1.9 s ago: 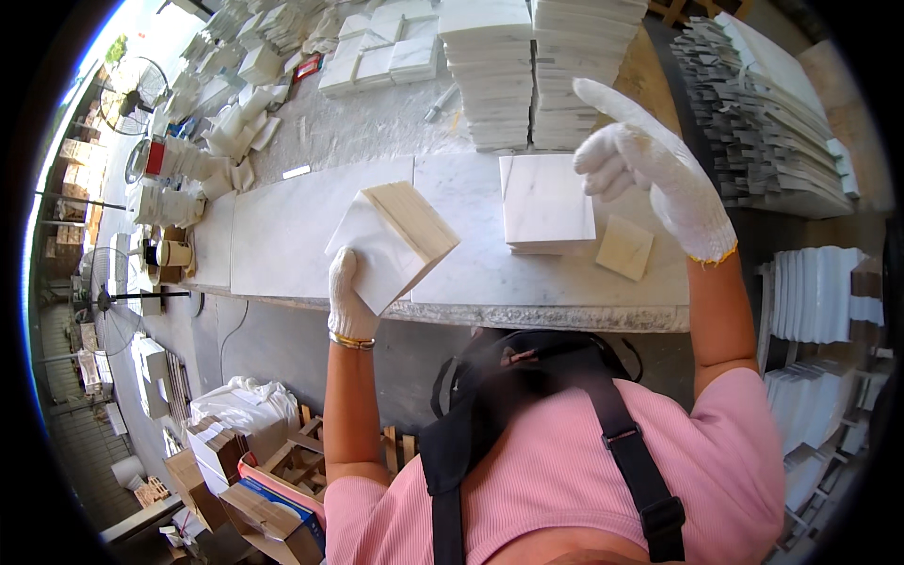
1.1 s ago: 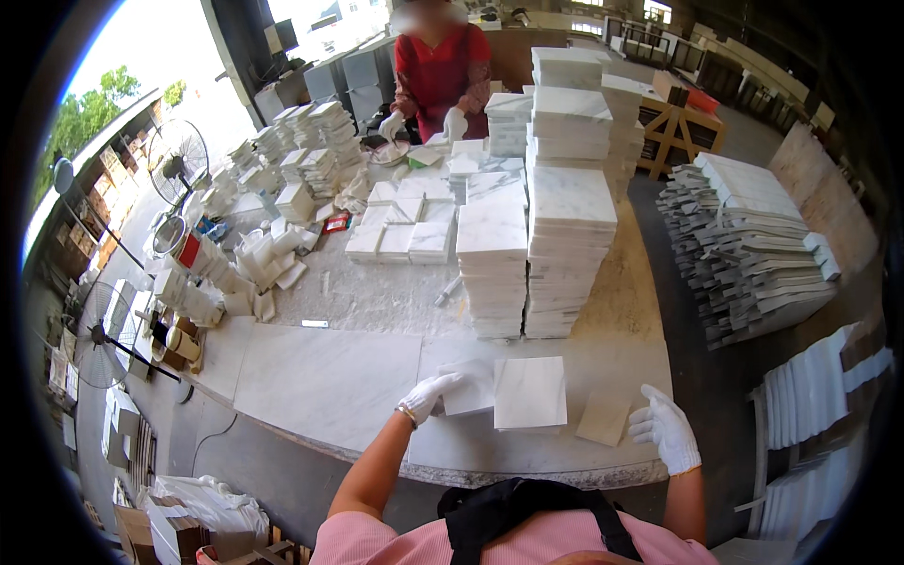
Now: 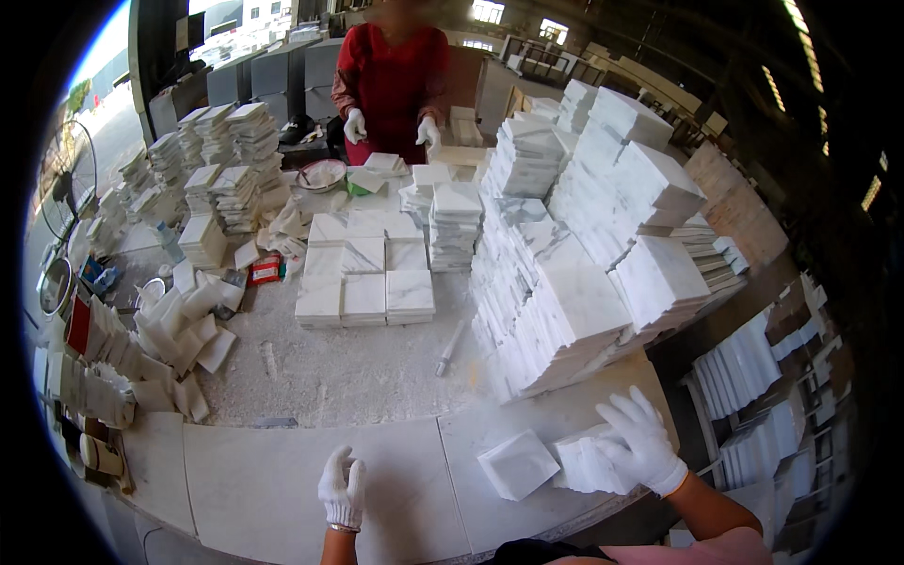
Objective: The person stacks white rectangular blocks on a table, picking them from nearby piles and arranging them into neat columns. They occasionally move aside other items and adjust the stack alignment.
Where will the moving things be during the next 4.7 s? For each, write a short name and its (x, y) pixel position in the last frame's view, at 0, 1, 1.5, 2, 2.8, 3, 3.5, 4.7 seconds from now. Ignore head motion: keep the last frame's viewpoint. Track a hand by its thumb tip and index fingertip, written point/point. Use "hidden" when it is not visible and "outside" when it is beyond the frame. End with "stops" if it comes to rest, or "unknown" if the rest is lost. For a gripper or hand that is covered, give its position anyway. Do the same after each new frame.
left hand: (359, 465)/(347, 450) (346, 459)/(342, 449) (343, 458)/(339, 448) (343, 461)/(339, 450) (343, 466)/(338, 456) (340, 467)/(335, 456) (415, 533)/(401, 517) outside
right hand: (599, 447)/(606, 410) (578, 429)/(587, 410) (582, 438)/(589, 414) (594, 442)/(595, 417) (599, 443)/(603, 416) (601, 444)/(606, 415) (657, 436)/(676, 394) outside

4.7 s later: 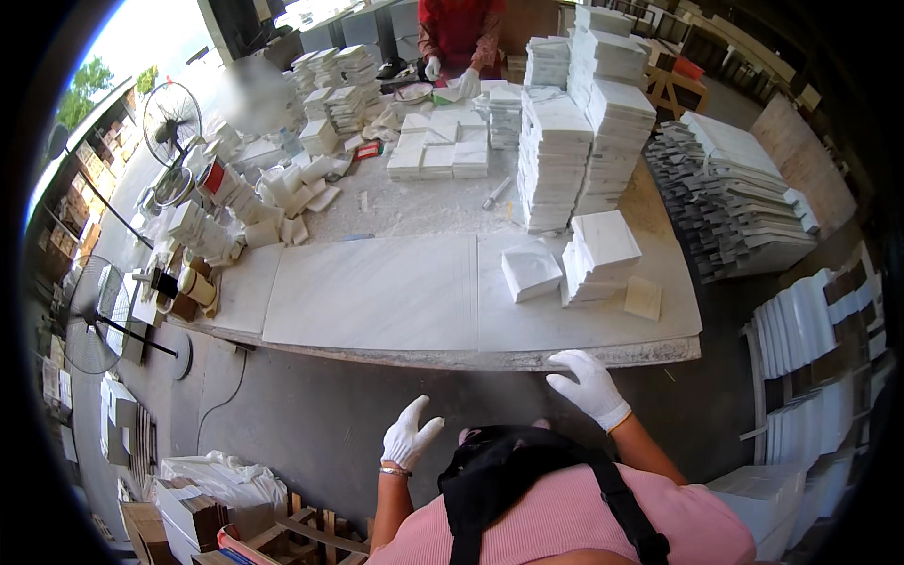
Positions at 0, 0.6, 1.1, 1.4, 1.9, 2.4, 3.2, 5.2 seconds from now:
open cardboard box with blue stripe and plastic bags: (226, 558) (226, 558) (226, 558) (226, 558) (226, 558) outside outside (173, 536)
wooden stool with pink padded seat: (257, 551) (257, 551) (257, 551) (257, 551) (257, 551) (257, 551) (257, 551) outside
left hand: (441, 422)/(422, 399) (392, 507)/(382, 503) (442, 534)/(441, 538) (468, 564)/(475, 563) outside outside outside outside
right hand: (553, 379)/(556, 361) (427, 433)/(418, 411) (429, 388)/(419, 375) (420, 374)/(419, 371) (336, 441)/(338, 431) (254, 484)/(255, 474) outside outside/(250, 562)

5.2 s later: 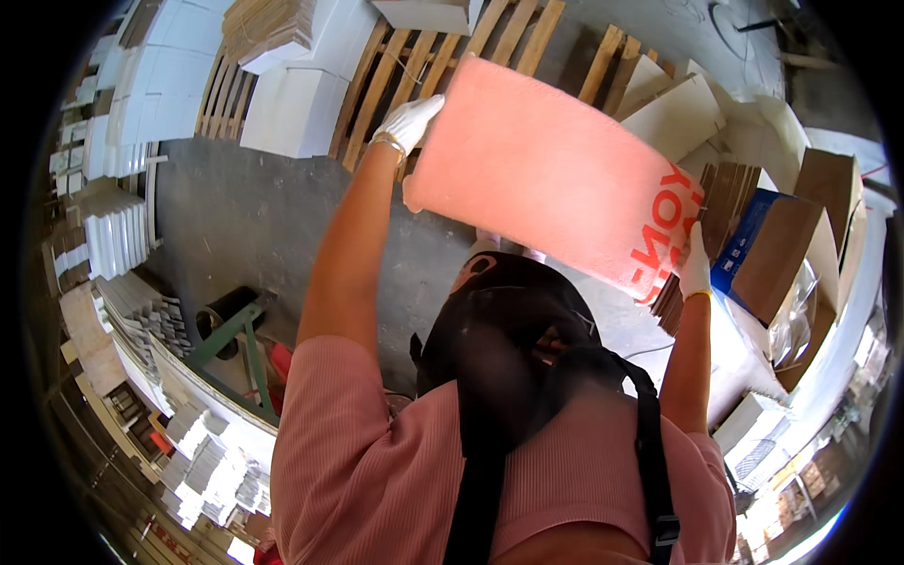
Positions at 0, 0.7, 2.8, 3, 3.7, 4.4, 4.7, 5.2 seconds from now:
wooden stool with pink padded seat: (551, 177) (511, 265) (264, 300) (269, 299) stops
left hand: (442, 95)/(441, 102) (342, 283)/(368, 276) (293, 375)/(306, 361) (290, 376)/(304, 361) (436, 427)/(443, 412) (540, 520)/(543, 507) (544, 546)/(543, 536) outside
right hand: (697, 223)/(679, 226) (717, 233)/(693, 225) (195, 290)/(205, 277) (198, 285)/(206, 271) (277, 380)/(275, 371) (410, 500)/(398, 504) (411, 499)/(399, 504) (424, 513)/(409, 517)

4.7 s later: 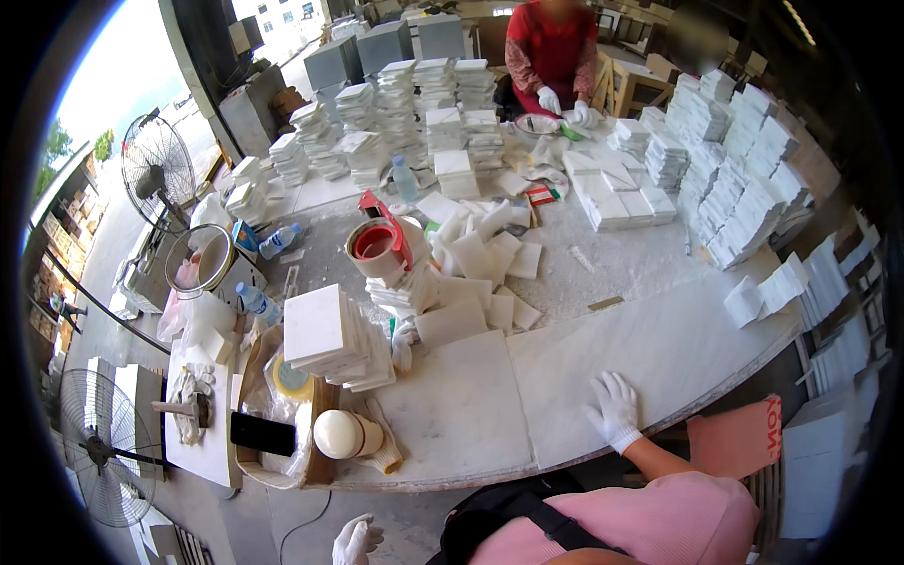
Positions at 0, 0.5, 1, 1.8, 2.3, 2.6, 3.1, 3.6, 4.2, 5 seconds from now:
metal bowl of white paste: hidden hidden (402, 237) (402, 237) (402, 237) (402, 237) (394, 228) (366, 228) (253, 217) (473, 454)
left hand: (361, 523)/(371, 516) (247, 427)/(268, 432) (205, 403)/(221, 403) (322, 278)/(328, 284) (371, 251)/(378, 255) (383, 245)/(389, 248) (383, 242)/(386, 244) (352, 242)/(354, 242) (225, 239)/(225, 245) (435, 485)/(444, 495)
right hand: (586, 409)/(596, 381) (556, 395)/(573, 368) (515, 418)/(529, 393) (507, 407)/(522, 381) (502, 390)/(519, 364) (502, 389)/(520, 364) (503, 386)/(520, 362) (499, 388)/(516, 364) (506, 392)/(524, 367) (520, 410)/(529, 384)

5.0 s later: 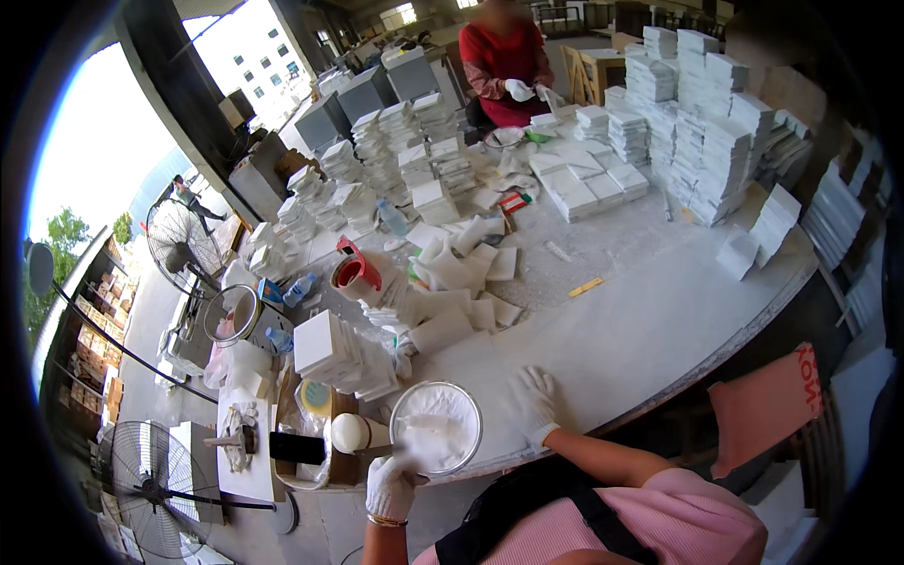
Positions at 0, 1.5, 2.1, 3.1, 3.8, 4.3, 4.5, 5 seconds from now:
metal bowl of white paste: (435, 428) (522, 412) stops
small white scraper piece: (424, 422) (517, 399) (515, 399) (544, 420) (452, 457) (425, 455) (424, 442) (414, 388)
spare white knit glove with yellow cuff: (419, 355) (419, 355) (419, 355) (419, 355) (419, 355) (433, 379) (442, 372) (451, 353)
left hand: (407, 455)/(415, 464) (485, 429)/(490, 427) (482, 433)/(488, 428) (477, 456)/(477, 446) (460, 469)/(447, 448) (429, 462)/(425, 450) (428, 449)/(426, 437) (421, 396)/(426, 381)
right hand: (505, 399)/(512, 376) (556, 392)/(560, 380) (518, 405)/(520, 388) (543, 416)/(544, 401) (429, 391)/(445, 390) (410, 376)/(421, 382) (426, 374)/(431, 374) (454, 376)/(452, 365)

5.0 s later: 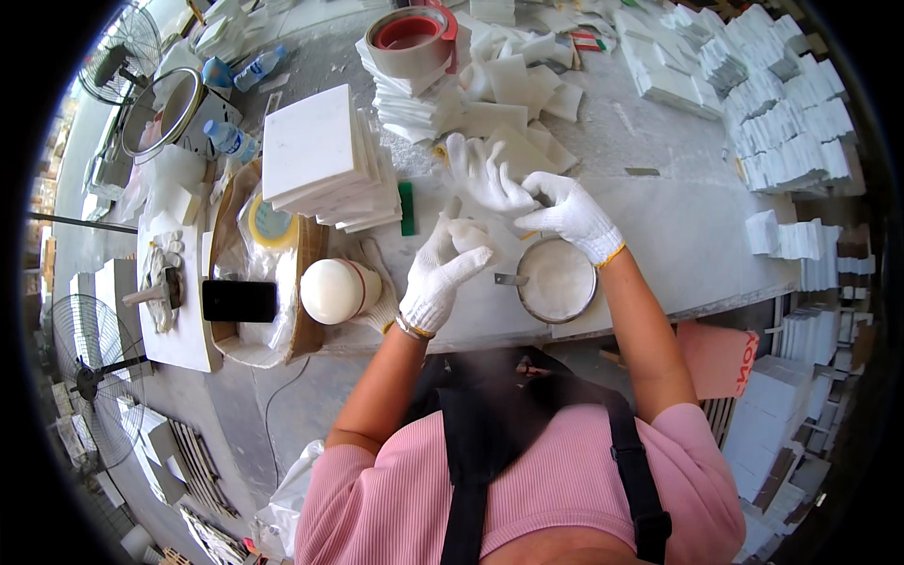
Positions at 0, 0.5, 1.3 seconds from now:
small white scraper piece: (463, 233) (655, 291) (733, 296)
spare white knit glove with yellow cuff: (487, 178) (679, 290) (751, 301)
left hand: (486, 253)/(479, 222) (666, 317)/(658, 277) (736, 315)/(734, 292)
right hand: (519, 223)/(518, 206) (692, 298)/(678, 268) (769, 305)/(755, 291)

